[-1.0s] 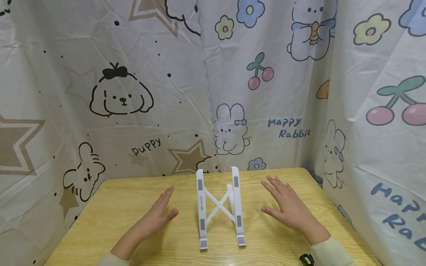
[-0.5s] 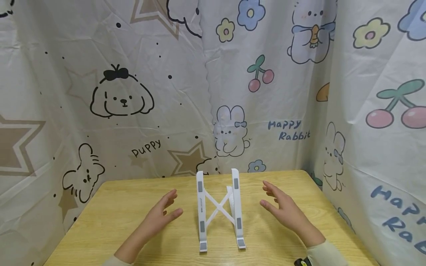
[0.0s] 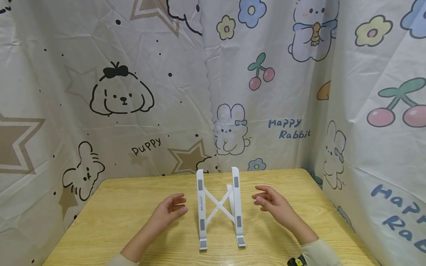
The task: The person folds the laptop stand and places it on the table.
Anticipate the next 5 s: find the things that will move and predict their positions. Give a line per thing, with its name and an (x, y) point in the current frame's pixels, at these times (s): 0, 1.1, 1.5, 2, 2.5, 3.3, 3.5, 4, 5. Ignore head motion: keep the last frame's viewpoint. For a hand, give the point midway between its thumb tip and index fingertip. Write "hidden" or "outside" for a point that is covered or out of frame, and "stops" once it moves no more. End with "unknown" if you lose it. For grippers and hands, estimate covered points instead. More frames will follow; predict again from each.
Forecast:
left hand: (186, 199) (197, 202) (200, 203) (201, 204) (201, 202) (204, 200) (204, 200) (207, 198) (212, 196)
right hand: (254, 190) (243, 197) (240, 201) (239, 202) (239, 201) (234, 200) (233, 200) (230, 199) (225, 198)

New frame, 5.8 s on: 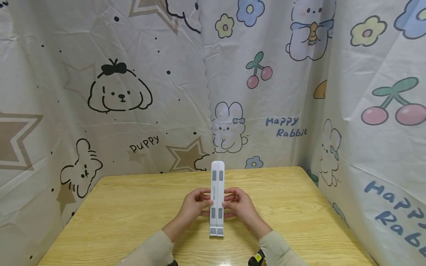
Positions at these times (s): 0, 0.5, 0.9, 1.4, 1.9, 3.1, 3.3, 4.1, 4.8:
white folding laptop stand: (217, 198) (217, 198) (217, 198) (217, 198) (217, 198) (226, 199) (227, 199) (231, 198) (235, 199)
left hand: (213, 194) (212, 199) (212, 210) (213, 218) (212, 218) (214, 218) (214, 217) (216, 218) (214, 210)
right hand: (222, 196) (225, 190) (229, 173) (223, 164) (220, 165) (232, 166) (233, 168) (240, 169) (246, 173)

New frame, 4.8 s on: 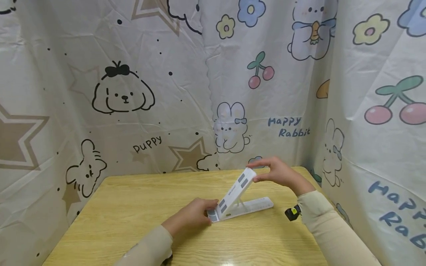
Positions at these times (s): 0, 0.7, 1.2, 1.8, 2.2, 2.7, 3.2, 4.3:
white folding laptop stand: (237, 199) (237, 201) (237, 201) (238, 201) (238, 201) (238, 202) (236, 204) (232, 209)
left hand: (216, 210) (213, 202) (224, 196) (229, 196) (229, 196) (228, 193) (226, 192) (222, 191)
right hand: (248, 173) (249, 178) (258, 187) (269, 207) (270, 212) (268, 218) (263, 219) (246, 224)

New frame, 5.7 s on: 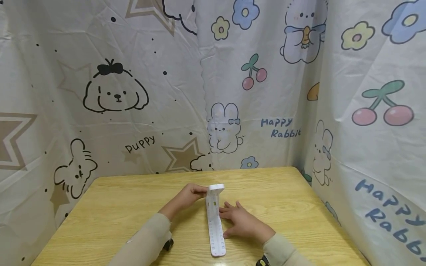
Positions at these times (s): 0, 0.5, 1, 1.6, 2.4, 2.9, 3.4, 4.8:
left hand: (208, 191) (208, 191) (207, 191) (207, 190) (206, 203) (207, 205) (206, 203) (205, 194)
right hand: (220, 222) (217, 222) (216, 221) (219, 211) (216, 207) (215, 206) (215, 205) (211, 196)

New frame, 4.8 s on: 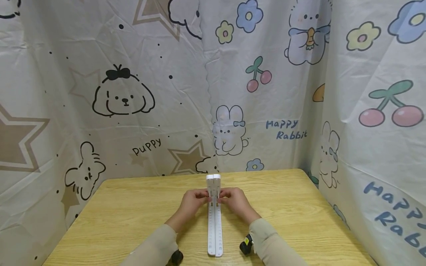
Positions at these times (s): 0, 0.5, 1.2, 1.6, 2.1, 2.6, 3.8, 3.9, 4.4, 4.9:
white folding laptop stand: (214, 211) (214, 212) (214, 213) (215, 214) (216, 216) (215, 217) (216, 220) stops
left hand: (211, 196) (208, 194) (211, 191) (210, 193) (210, 195) (210, 199) (211, 206) stops
right hand: (217, 198) (219, 194) (217, 192) (217, 193) (218, 195) (217, 197) (217, 205) stops

